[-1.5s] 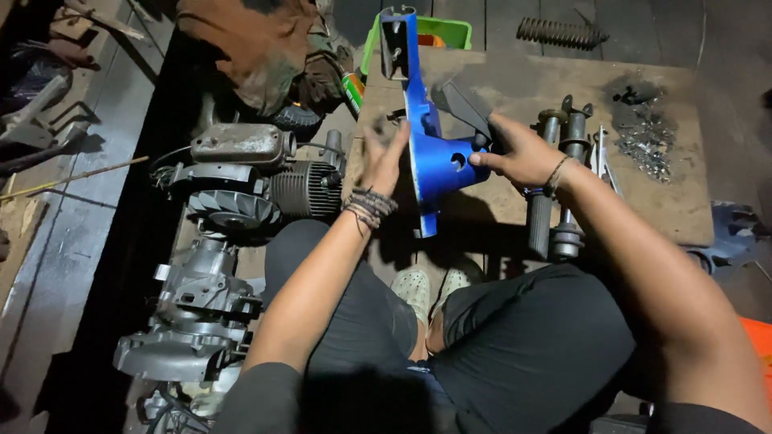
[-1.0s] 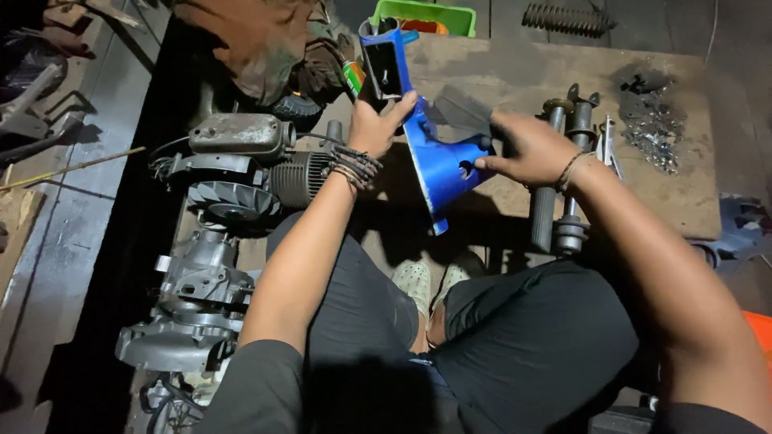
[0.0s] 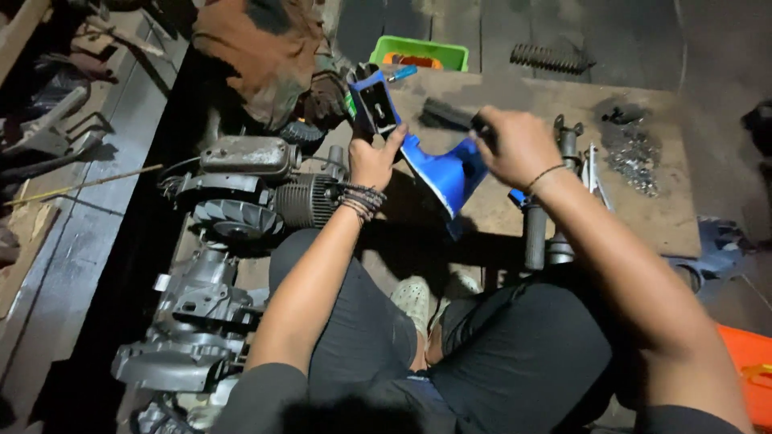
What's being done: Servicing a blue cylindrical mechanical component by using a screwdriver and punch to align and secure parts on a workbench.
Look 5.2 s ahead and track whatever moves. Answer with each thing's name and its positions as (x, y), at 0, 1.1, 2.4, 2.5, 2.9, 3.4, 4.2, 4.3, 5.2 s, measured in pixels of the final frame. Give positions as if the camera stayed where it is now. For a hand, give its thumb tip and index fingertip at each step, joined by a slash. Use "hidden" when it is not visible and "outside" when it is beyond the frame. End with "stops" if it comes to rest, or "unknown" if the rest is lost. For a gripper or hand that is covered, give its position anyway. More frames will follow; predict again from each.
blue scooter handlebar housing: (420, 154) (428, 161) (395, 171) (395, 165) (403, 166) (382, 168) (392, 145) (395, 145) (386, 132)
black-handled brush: (456, 118) (445, 103) (415, 116) (418, 130) (427, 117) (487, 108) (447, 137) (446, 118) (460, 144)
left hand: (400, 133)/(384, 145) (424, 136)/(394, 123) (384, 159)/(393, 143) (382, 157)/(394, 139) (391, 150)/(394, 132) (368, 136)/(374, 134) (363, 107)/(385, 95) (363, 108)/(378, 92) (345, 109)/(361, 92)
right hand: (476, 142)/(480, 128) (460, 116)/(466, 115) (437, 147)/(440, 139) (448, 152)/(446, 144) (461, 132)/(447, 117) (498, 127)/(506, 141) (485, 144)/(464, 133) (473, 147)/(464, 136) (492, 157)/(487, 153)

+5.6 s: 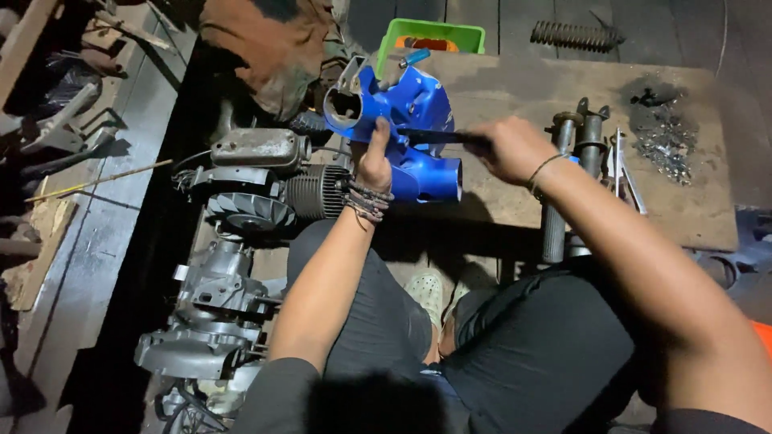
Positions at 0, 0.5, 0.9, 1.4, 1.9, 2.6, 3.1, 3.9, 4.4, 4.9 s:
blue scooter handlebar housing: (403, 130) (389, 125) (378, 128) (380, 125) (386, 126) (363, 131) (357, 132) (374, 128) (394, 138) (393, 129)
black-handled brush: (444, 137) (434, 133) (428, 130) (412, 133) (421, 151) (428, 152) (422, 140) (461, 91) (460, 100) (430, 126)
left hand: (379, 135)/(389, 126) (354, 128)/(359, 111) (342, 119)/(347, 105) (341, 115)/(348, 105) (353, 120)/(357, 108) (339, 101)/(344, 111) (326, 102)/(337, 112) (355, 107)/(368, 115) (384, 135)/(382, 121) (395, 140)/(387, 115)
right hand: (474, 154)/(468, 151) (467, 137)/(462, 136) (456, 133)/(456, 133) (450, 129)/(452, 134) (461, 149)/(473, 149) (459, 162)/(458, 163) (454, 141)/(452, 140) (486, 110)/(492, 110) (482, 131)/(488, 125) (457, 149)/(461, 146)

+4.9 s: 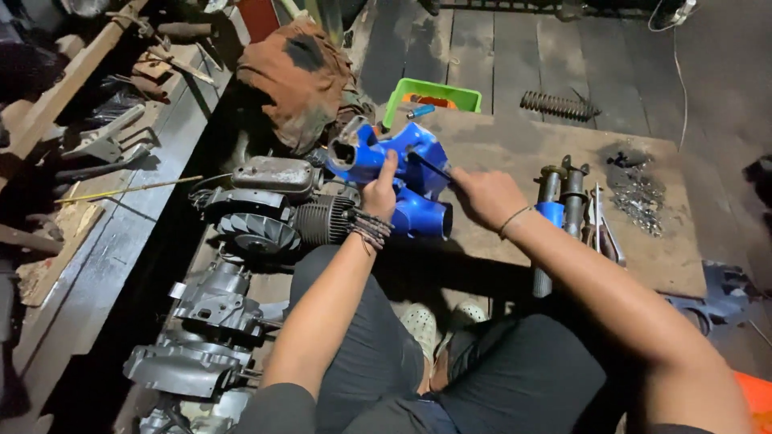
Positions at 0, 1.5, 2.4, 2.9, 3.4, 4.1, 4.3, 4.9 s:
blue scooter handlebar housing: (398, 169) (432, 159) (437, 157) (424, 158) (421, 156) (411, 151) (410, 146) (385, 138)
black-handled brush: (434, 168) (498, 131) (526, 141) (509, 144) (491, 171) (476, 170) (450, 133) (437, 155)
left hand: (399, 178)/(394, 156) (448, 159)/(441, 154) (466, 161)/(450, 148) (444, 169)/(439, 154) (434, 153)/(423, 146) (419, 130)/(406, 148) (419, 124)/(402, 134) (387, 114)/(378, 126)
right hand: (457, 189)/(460, 186) (506, 152)/(504, 158) (532, 159)/(539, 157) (517, 163)/(514, 175) (506, 181)/(512, 182) (520, 176)/(504, 167) (491, 145)/(483, 142) (476, 150)/(460, 143)

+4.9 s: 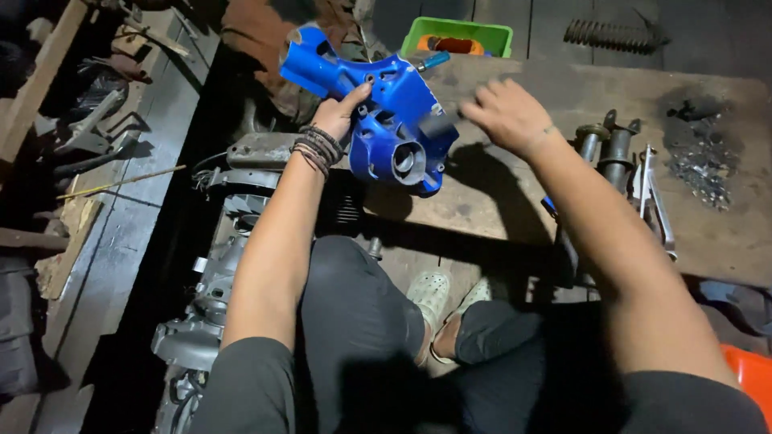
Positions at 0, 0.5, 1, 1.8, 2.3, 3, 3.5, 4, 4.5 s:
blue scooter handlebar housing: (374, 111) (369, 115) (367, 121) (365, 124) (370, 118) (387, 111) (402, 120) (427, 128) (460, 124)
black-handled brush: (442, 123) (454, 142) (460, 162) (466, 160) (452, 153) (449, 167) (498, 133) (470, 132) (532, 101)
left hand: (370, 84)/(369, 94) (358, 92)/(345, 107) (347, 96)/(329, 111) (352, 96)/(344, 111) (356, 92)/(343, 113) (381, 86)/(369, 112) (413, 103)/(388, 125) (441, 120)/(424, 112) (479, 108)/(449, 92)
right hand: (489, 113)/(468, 107) (491, 130)/(475, 127) (485, 153)/(480, 149) (481, 181)/(495, 184) (445, 171)/(457, 171) (444, 186)/(444, 192) (500, 154)/(501, 165) (473, 152)/(478, 171) (530, 126)/(528, 142)

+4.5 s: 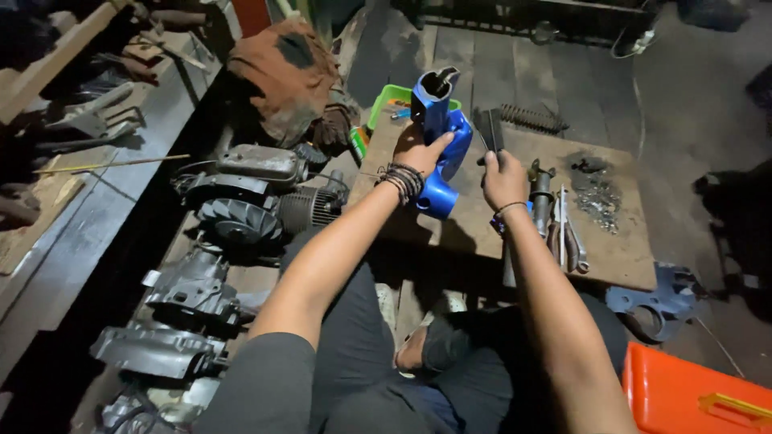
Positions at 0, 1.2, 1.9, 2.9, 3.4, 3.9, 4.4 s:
blue scooter handlebar housing: (439, 142) (448, 149) (410, 127) (425, 178) (418, 192) (413, 199) (423, 168)
black-handled brush: (490, 133) (489, 151) (471, 155) (493, 160) (490, 163) (471, 187) (478, 140)
left hand: (456, 128)/(430, 119) (420, 130)/(418, 96) (418, 113)/(371, 90) (426, 149)/(389, 127) (404, 167)/(371, 163) (391, 172)/(359, 170) (392, 163)/(366, 168)
right hand: (489, 150)/(486, 165) (494, 173)/(500, 191) (476, 176)/(475, 186) (498, 179)/(503, 181) (493, 185)/(505, 177) (445, 226)/(466, 207) (492, 181)/(494, 159)

